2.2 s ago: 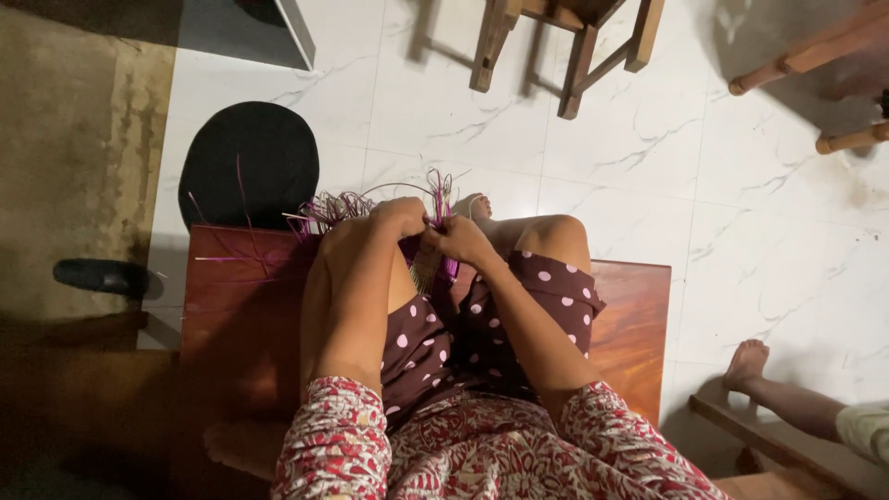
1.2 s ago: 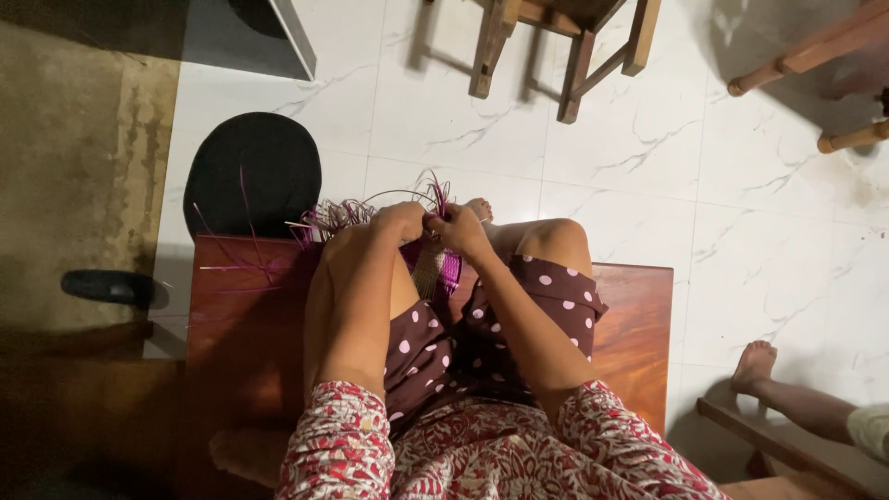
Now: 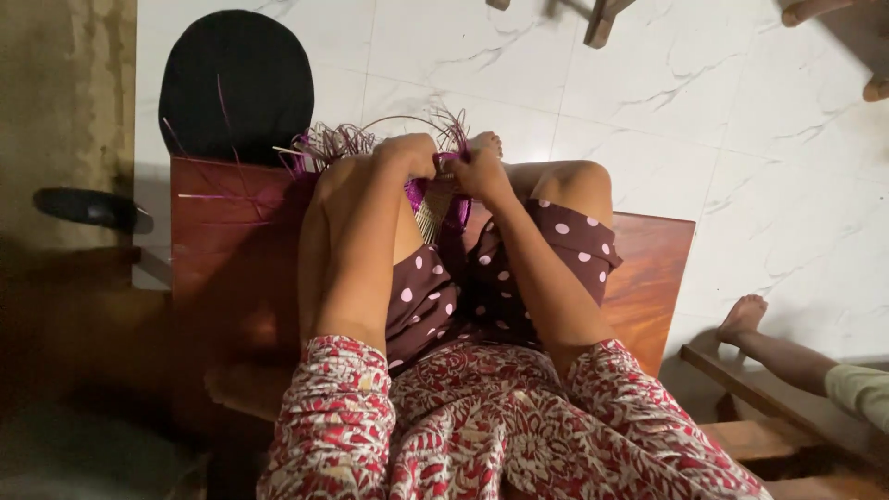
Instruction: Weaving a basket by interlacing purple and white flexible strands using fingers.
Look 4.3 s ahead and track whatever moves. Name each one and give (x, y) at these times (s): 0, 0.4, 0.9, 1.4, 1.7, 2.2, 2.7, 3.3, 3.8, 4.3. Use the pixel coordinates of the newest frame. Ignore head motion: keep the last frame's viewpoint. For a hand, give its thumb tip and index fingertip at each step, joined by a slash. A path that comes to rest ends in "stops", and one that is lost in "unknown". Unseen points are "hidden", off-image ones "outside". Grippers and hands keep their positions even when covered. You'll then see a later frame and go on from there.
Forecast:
right hand: (444, 165)/(454, 177) (441, 164)/(456, 167) (438, 192)/(453, 181) (436, 167)/(460, 172) (443, 165)/(460, 169) (448, 183)/(459, 189) (447, 160)/(457, 173) (445, 189)/(460, 196) (451, 169)/(455, 170) (445, 181)/(457, 178)

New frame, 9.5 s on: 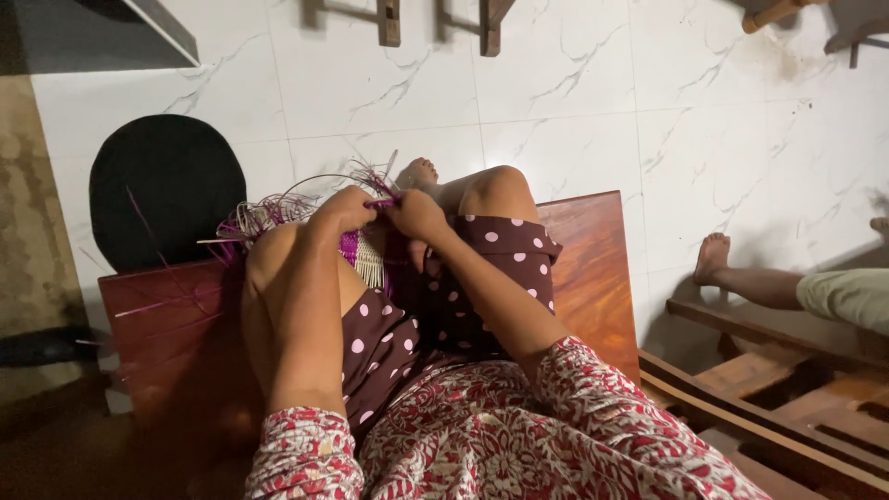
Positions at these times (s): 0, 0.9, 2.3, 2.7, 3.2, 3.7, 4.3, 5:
left hand: (372, 219)/(371, 221) (377, 212)/(375, 212) (381, 215)/(380, 214) (380, 213)/(380, 216) (382, 216)/(383, 214) (385, 209)/(389, 209) (382, 211)/(384, 210) (381, 185)/(375, 187)
right hand: (382, 211)/(393, 217) (376, 204)/(388, 201) (384, 201)/(395, 195) (381, 204)/(395, 203) (392, 210)/(401, 214) (396, 207)/(400, 198) (382, 210)/(394, 214) (380, 245)/(390, 224)

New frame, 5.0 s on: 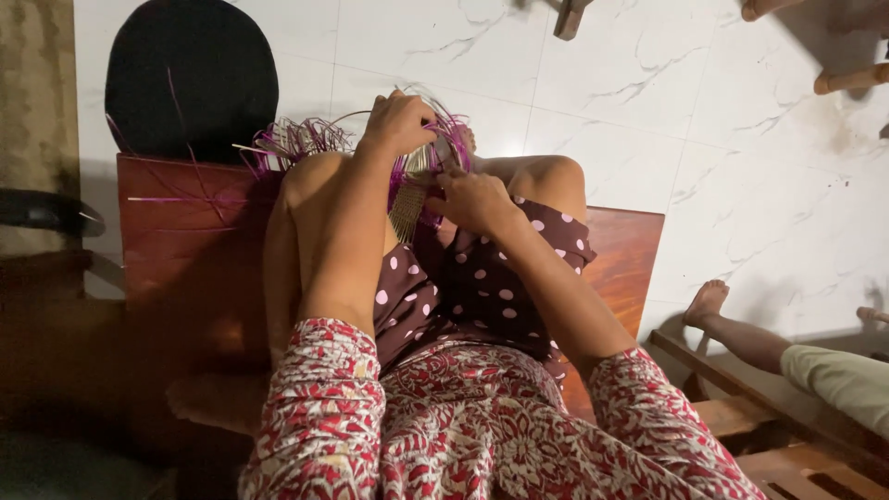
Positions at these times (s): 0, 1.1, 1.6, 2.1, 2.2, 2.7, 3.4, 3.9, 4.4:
left hand: (436, 138)/(430, 138) (436, 108)/(428, 117) (403, 65)/(402, 73) (424, 56)/(427, 53) (445, 66)/(449, 66) (484, 109)/(476, 116) (423, 69)/(428, 79) (430, 48)/(431, 57) (463, 92)/(463, 97)
right hand: (424, 200)/(436, 181) (444, 184)/(445, 178) (467, 233)/(453, 216) (474, 223)/(467, 204) (467, 229)/(457, 211) (474, 117)/(490, 101) (476, 141)/(495, 97) (472, 173)/(462, 154) (450, 183)/(442, 183)

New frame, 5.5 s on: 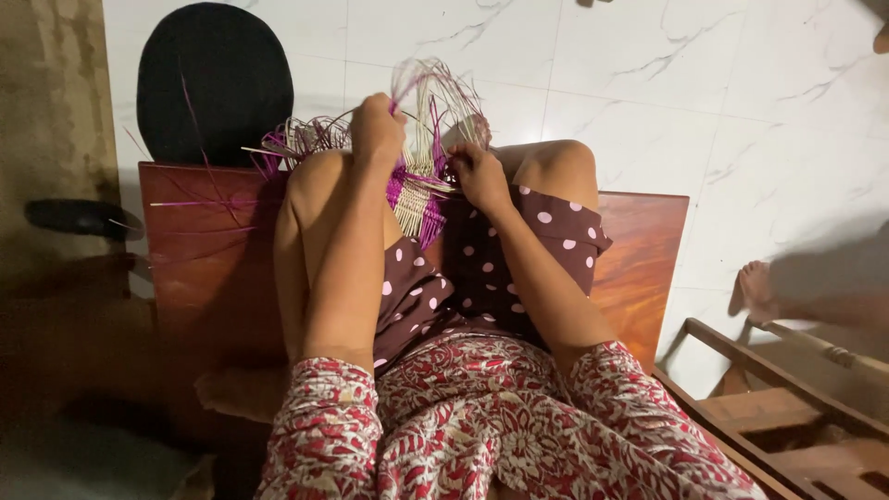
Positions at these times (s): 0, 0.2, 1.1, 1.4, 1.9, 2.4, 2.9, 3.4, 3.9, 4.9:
left hand: (405, 118)/(402, 121) (392, 106)/(390, 111) (432, 136)/(447, 136) (447, 147)/(455, 146) (442, 125)/(440, 125) (462, 136)/(465, 133) (438, 137)/(441, 149) (439, 150)/(430, 156) (455, 141)/(453, 146) (462, 140)/(459, 139)
right hand: (452, 162)/(447, 151) (437, 150)/(438, 145) (447, 156)/(455, 171) (462, 144)/(467, 142) (455, 142)/(459, 137) (447, 157)/(449, 149) (442, 147)/(445, 157) (444, 149)/(445, 158) (447, 147)/(444, 142) (448, 152)/(452, 137)

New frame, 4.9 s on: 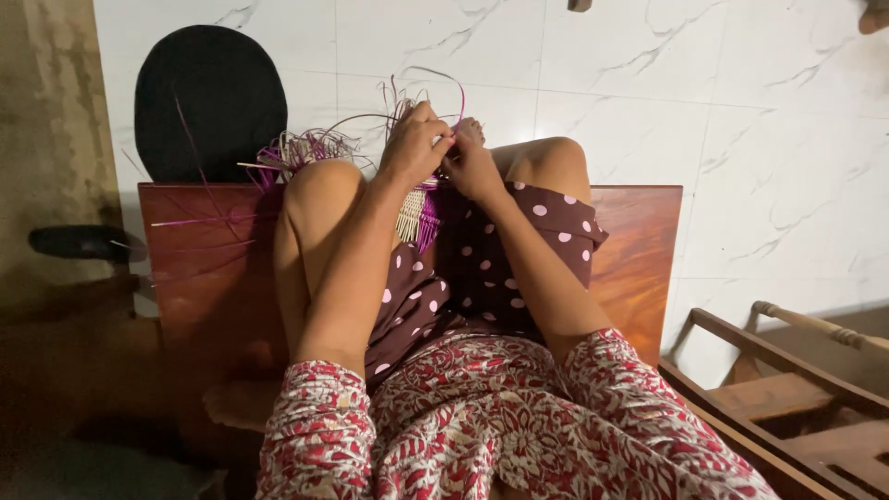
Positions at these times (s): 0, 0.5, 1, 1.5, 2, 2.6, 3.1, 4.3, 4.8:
left hand: (451, 142)/(448, 142) (443, 138)/(452, 138) (431, 152)/(421, 157) (444, 144)/(441, 148) (438, 152)/(437, 159) (441, 143)/(440, 145) (444, 141)/(442, 142) (437, 145)/(435, 150) (449, 140)/(435, 155)
right hand: (439, 154)/(442, 139) (445, 146)/(442, 154) (436, 152)/(437, 160) (436, 147)/(440, 145) (536, 63)/(520, 54) (472, 153)/(454, 154) (446, 146)/(444, 140) (433, 148)/(437, 159) (433, 155)/(442, 142)

